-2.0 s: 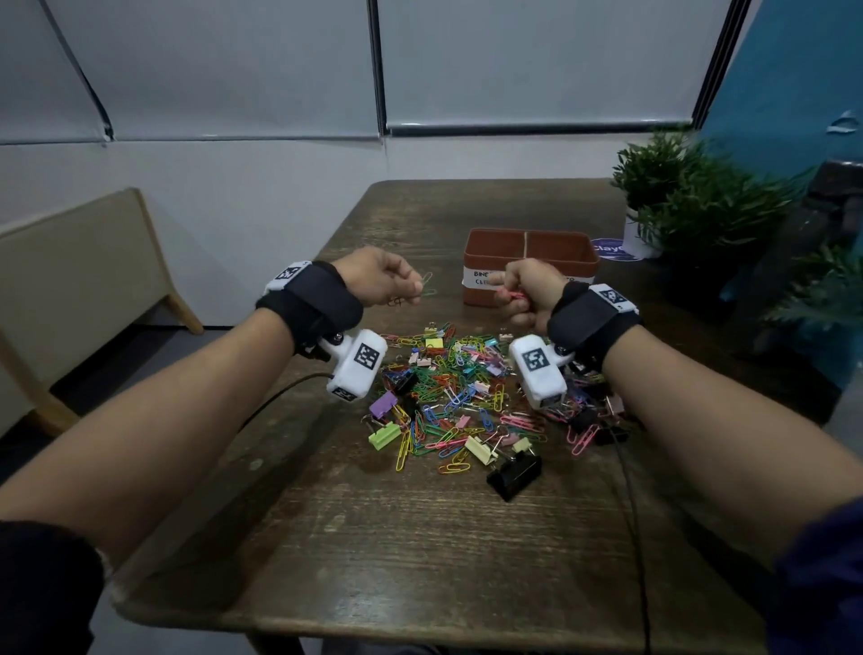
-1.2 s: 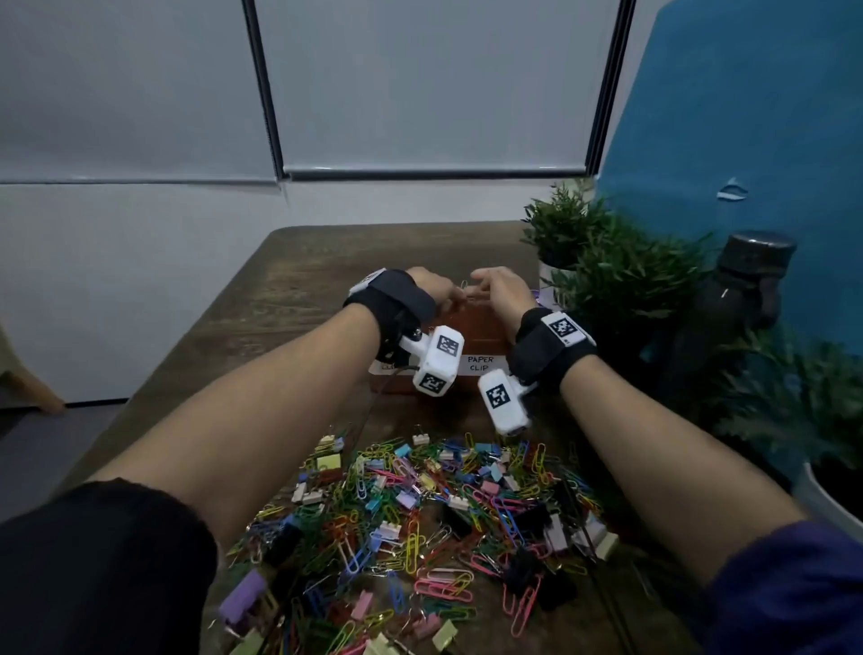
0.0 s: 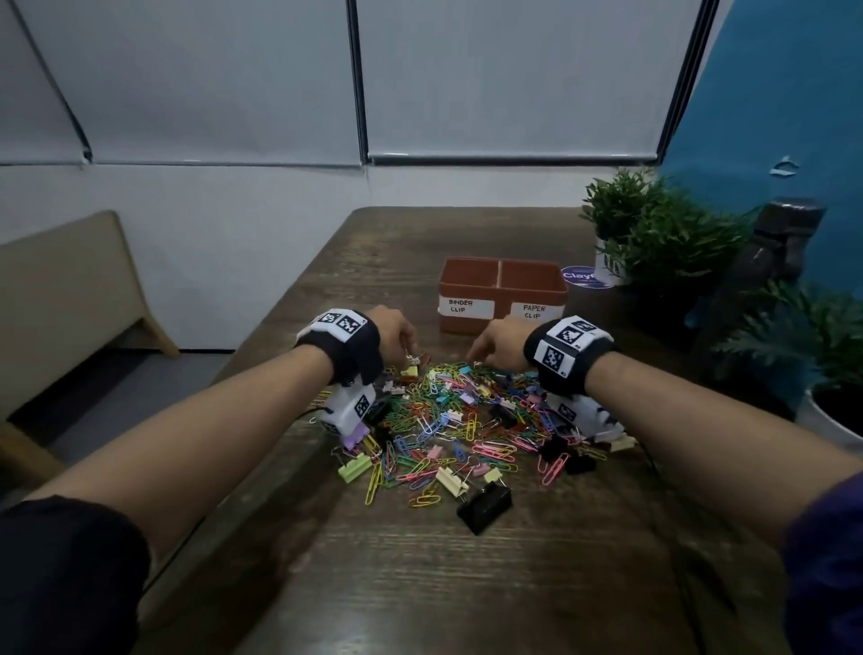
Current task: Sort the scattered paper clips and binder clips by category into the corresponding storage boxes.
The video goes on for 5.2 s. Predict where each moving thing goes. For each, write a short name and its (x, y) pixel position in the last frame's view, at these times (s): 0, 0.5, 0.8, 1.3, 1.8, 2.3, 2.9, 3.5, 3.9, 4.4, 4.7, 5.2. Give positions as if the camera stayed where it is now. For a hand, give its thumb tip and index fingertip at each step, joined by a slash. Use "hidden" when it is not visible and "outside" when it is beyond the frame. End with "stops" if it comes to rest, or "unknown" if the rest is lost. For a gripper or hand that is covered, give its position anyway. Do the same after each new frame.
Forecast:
small pale yellow binder clip: hidden hidden hidden hidden hidden hidden hidden (429, 376) (443, 357) (453, 349) stops
left hand: (403, 366)/(411, 357) (403, 378)/(410, 373) (401, 389)/(403, 380) (413, 399)/(413, 387) (403, 373)/(403, 366) (419, 390)/(410, 384) (422, 402)/(422, 385) (394, 342)/(399, 338) (395, 348)/(405, 352) (418, 350)/(429, 350) (424, 370)/(421, 364) (405, 354)/(417, 347)
right hand: (487, 356)/(465, 362) (463, 375)/(468, 374) (469, 356)/(469, 358) (478, 348)/(478, 339) (471, 370)/(469, 359) (456, 350)/(455, 344) (473, 391)/(455, 375) (459, 363)/(429, 374) (476, 359)/(444, 361) (482, 345)/(464, 340) (478, 353)/(455, 354) (468, 363)/(436, 360)

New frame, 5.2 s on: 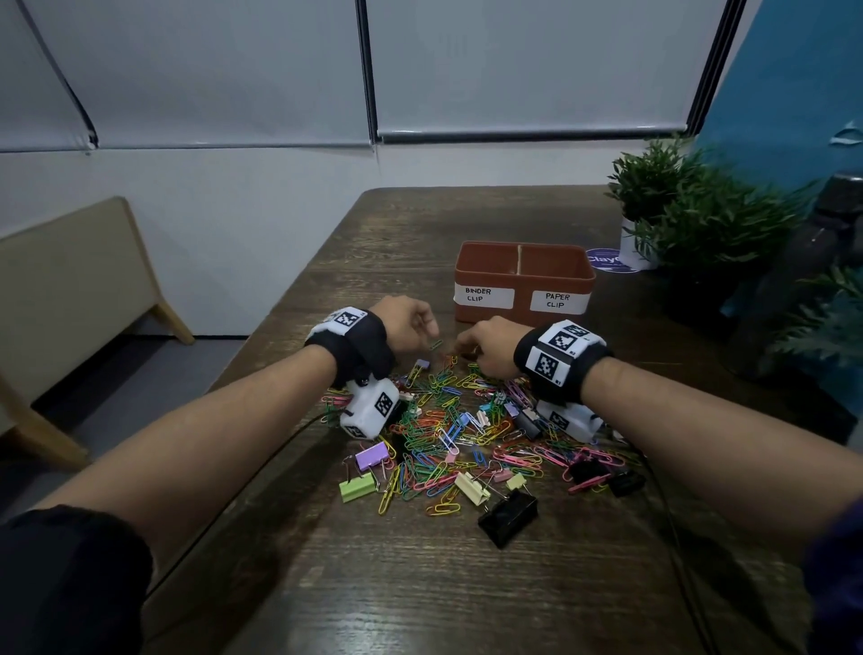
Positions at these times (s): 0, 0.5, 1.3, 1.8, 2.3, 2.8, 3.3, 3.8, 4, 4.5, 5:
yellow and orange paper clips: hidden hidden hidden hidden hidden hidden hidden hidden (426, 354) (402, 335) hidden
yellow paper clips: hidden hidden hidden hidden hidden hidden hidden (503, 337) (479, 357) (506, 337) hidden
left hand: (420, 347)/(432, 339) (434, 375)/(435, 364) (443, 374)/(439, 365) (405, 331)/(400, 326) (379, 350)/(394, 354) (440, 385)/(443, 376) (450, 403)/(444, 377) (445, 380)/(443, 375) (445, 334)/(440, 337) (411, 318)/(413, 320) (427, 303)/(434, 314)
right hand: (487, 356)/(452, 353) (476, 364)/(438, 372) (486, 361)/(449, 358) (488, 355)/(447, 345) (464, 357)/(436, 358) (464, 386)/(447, 361) (468, 369)/(463, 367) (494, 325)/(492, 320) (478, 348)/(476, 345) (503, 322)/(495, 321) (492, 325)/(479, 331)

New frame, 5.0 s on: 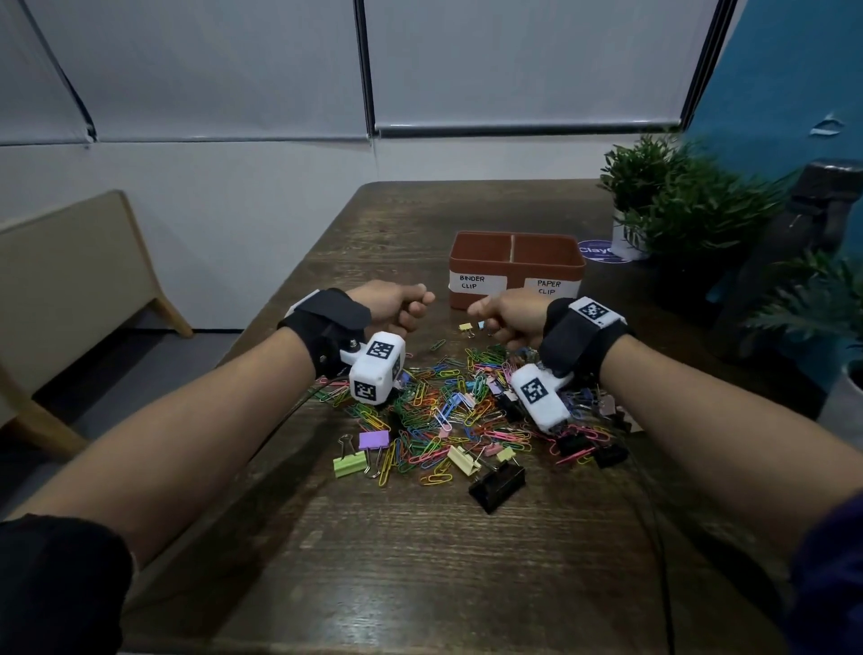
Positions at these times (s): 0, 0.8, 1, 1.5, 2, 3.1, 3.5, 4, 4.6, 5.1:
yellow and orange paper clips: hidden hidden hidden (422, 306) (417, 296) hidden hidden hidden (492, 240) hidden
yellow paper clips: hidden hidden hidden hidden (508, 317) hidden hidden hidden (546, 248) (581, 252)
left hand: (422, 288)/(429, 299) (426, 390)/(427, 385) (431, 367)/(431, 366) (424, 285)/(427, 293) (417, 287)/(425, 291) (455, 312)/(437, 339) (454, 368)/(447, 354) (445, 358)/(437, 355) (493, 244)/(484, 247) (532, 264)/(528, 265)
right hand: (484, 309)/(472, 315) (461, 369)/(461, 364) (455, 385)/(440, 359) (459, 372)/(471, 370) (501, 310)/(485, 312) (492, 314)/(485, 327) (477, 365)/(500, 346) (485, 303)/(496, 308) (546, 241)/(547, 244) (578, 204)/(567, 226)

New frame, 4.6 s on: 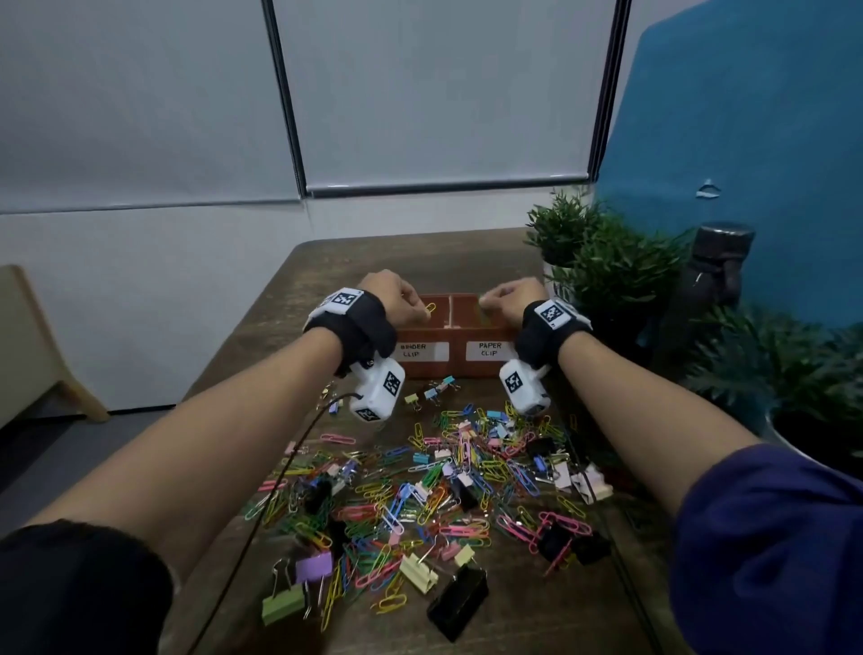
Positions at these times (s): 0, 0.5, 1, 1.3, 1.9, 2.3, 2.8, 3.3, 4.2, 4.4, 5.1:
yellow paper clips: (483, 311) (517, 312) hidden hidden hidden hidden hidden hidden hidden hidden hidden
small pink binder clip: hidden hidden hidden hidden hidden hidden (493, 442) (503, 441) (440, 382) (431, 379) hidden
left hand: (430, 313)/(421, 316) (472, 327)/(468, 328) (494, 268)/(483, 297) (467, 314)/(452, 324) (469, 450)/(469, 436) (453, 440)/(464, 436) (498, 454)/(496, 428) (496, 451)/(491, 435) (433, 380)/(436, 379) (421, 383)/(423, 380) (458, 380)/(459, 356)
right hand: (482, 304)/(484, 307) (508, 267)/(500, 288) (526, 229)/(502, 296) (491, 287)/(493, 308) (507, 445)/(493, 423) (513, 439)/(511, 429) (516, 421)/(522, 416) (535, 390)/(538, 378) (500, 422)/(496, 410) (500, 419)/(499, 412) (499, 381)/(494, 363)

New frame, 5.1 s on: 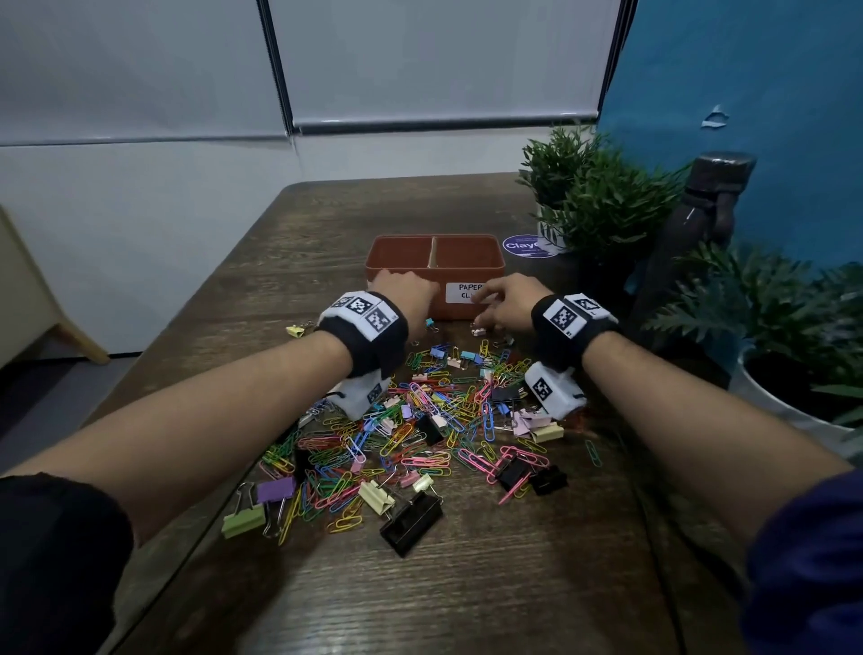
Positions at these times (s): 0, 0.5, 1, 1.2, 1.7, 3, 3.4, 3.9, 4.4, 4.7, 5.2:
small black binder clip: hidden hidden hidden hidden (523, 384) (523, 384) (523, 384) (519, 383) (545, 325) (541, 345) hidden
small pale pink binder clip: hidden hidden hidden hidden hidden hidden hidden (483, 380) (486, 381) (484, 382) (480, 331)
left hand: (432, 321)/(436, 297) (436, 359)/(433, 352) (436, 353)/(435, 344) (416, 314)/(414, 305) (473, 364)/(480, 353) (473, 358)/(473, 348) (476, 336)/(472, 329) (475, 382)/(471, 380) (484, 381)/(483, 373) (481, 382)/(478, 372) (474, 333)/(467, 316)
right hand: (475, 323)/(472, 305) (448, 357)/(453, 342) (470, 315)/(471, 315) (464, 335)/(463, 326) (509, 348)/(491, 349) (508, 362)/(499, 357) (509, 363)/(497, 358) (526, 397)/(515, 381) (546, 328)/(547, 313) (541, 331)/(540, 331) (522, 367)/(510, 356)

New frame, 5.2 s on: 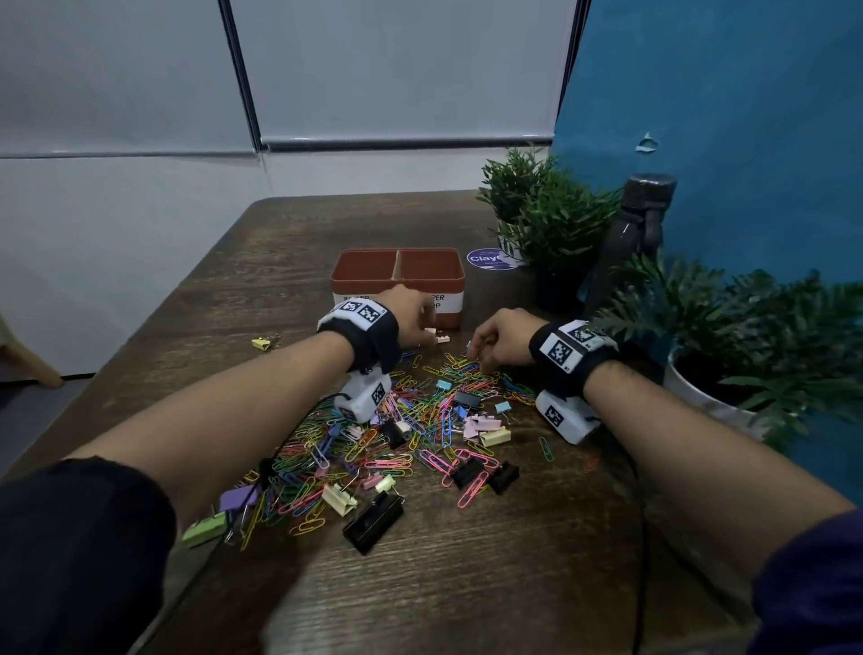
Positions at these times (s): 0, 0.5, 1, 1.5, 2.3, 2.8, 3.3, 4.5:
small teal binder clip: (444, 385) (444, 385) (444, 388) (442, 372) (417, 341) hidden hidden hidden
left hand: (436, 341)/(429, 325) (438, 388)/(438, 383) (433, 390)/(451, 380) (436, 374)/(431, 369) (384, 359)/(411, 368) (422, 394)/(419, 380) (414, 393)/(418, 377) (428, 396)/(418, 370)
right hand: (482, 371)/(470, 361) (486, 356)/(470, 357) (485, 353)/(471, 354) (480, 357)/(465, 361) (480, 370)/(438, 367) (478, 391)/(445, 362) (474, 370)/(462, 340) (468, 360)/(472, 358)

